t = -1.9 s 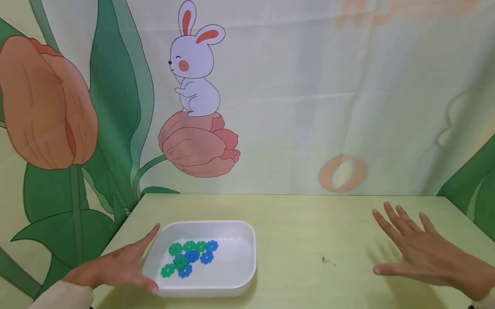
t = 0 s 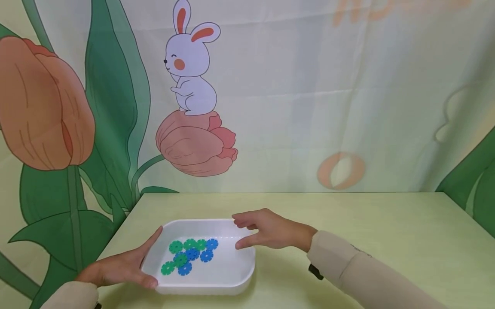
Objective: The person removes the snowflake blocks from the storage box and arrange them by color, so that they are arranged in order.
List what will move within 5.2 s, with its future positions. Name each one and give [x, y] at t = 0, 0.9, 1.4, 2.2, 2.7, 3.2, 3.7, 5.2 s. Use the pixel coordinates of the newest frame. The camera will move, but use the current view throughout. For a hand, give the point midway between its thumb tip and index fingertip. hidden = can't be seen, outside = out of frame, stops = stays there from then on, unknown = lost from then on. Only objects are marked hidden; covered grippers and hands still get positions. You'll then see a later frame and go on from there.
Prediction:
blue snowflake block: [212, 244] [212, 244] [210, 244] [219, 256] [217, 243] [248, 231] [280, 230] [299, 242]
right hand: [235, 225] [204, 228] [210, 237] [218, 245] [222, 235] [250, 226] [280, 224] [296, 232]

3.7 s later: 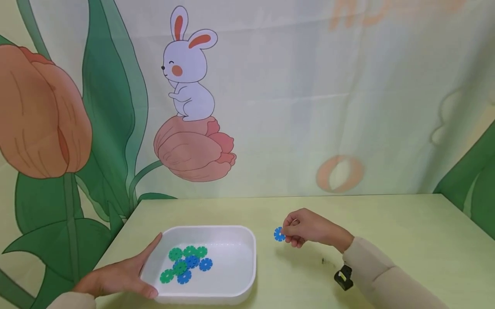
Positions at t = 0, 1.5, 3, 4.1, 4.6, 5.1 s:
blue snowflake block: [280, 234] [300, 247] stops
right hand: [280, 228] [296, 236] [211, 243] [207, 258] [211, 255] [214, 256]

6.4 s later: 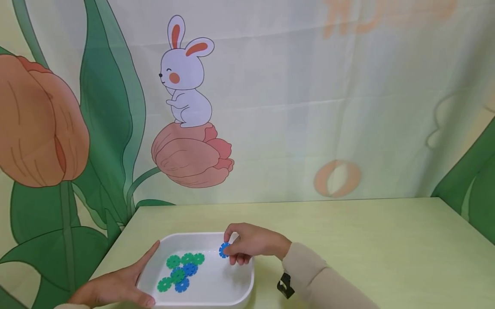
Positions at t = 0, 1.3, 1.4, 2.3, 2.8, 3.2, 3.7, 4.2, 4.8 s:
blue snowflake block: [225, 250] [299, 234] [302, 235] [321, 249] stops
right hand: [227, 242] [296, 226] [299, 226] [315, 239] [316, 242] [315, 237] [289, 225] [251, 228] [220, 234]

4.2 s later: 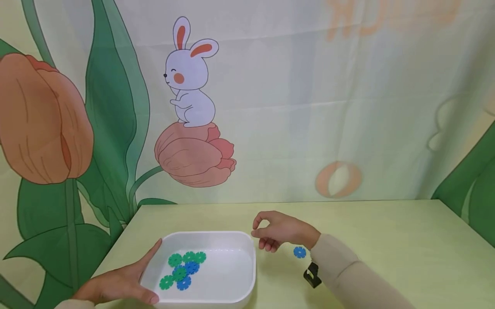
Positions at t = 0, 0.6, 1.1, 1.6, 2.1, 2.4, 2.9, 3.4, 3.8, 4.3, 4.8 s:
blue snowflake block: [192, 268] [192, 268] [192, 268] [192, 268] [190, 267] [191, 268] [190, 262] [188, 249] [197, 241] [219, 236] [242, 234]
right hand: [253, 227] [222, 233] [199, 243] [187, 251] [193, 261] [194, 261] [195, 255] [196, 246] [203, 236] [224, 229] [246, 226]

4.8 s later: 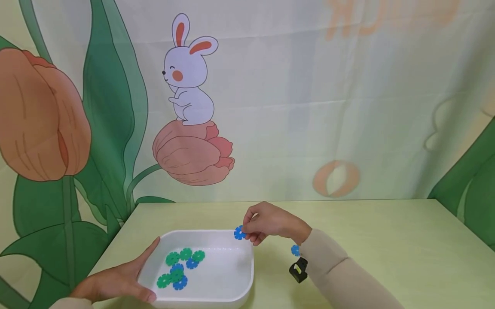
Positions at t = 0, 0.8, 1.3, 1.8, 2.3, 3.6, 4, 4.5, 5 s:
blue snowflake block: [241, 233] [281, 232] [304, 234] [324, 239] [338, 243] [344, 250] stops
right hand: [244, 225] [282, 224] [302, 226] [320, 231] [334, 235] [341, 242] [333, 231] [310, 225] [284, 219]

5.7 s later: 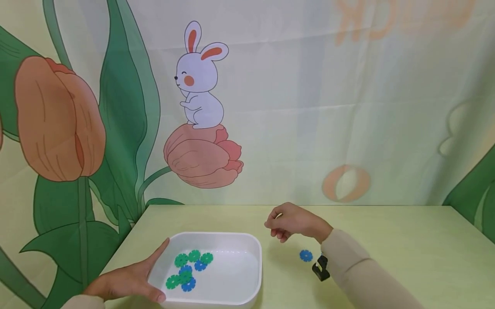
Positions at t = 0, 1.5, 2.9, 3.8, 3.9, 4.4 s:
green snowflake block: [185, 277] [185, 277] [184, 276] [200, 280] [206, 278] [207, 278]
right hand: [266, 222] [204, 240] [190, 263] [203, 269] [206, 268] [191, 267]

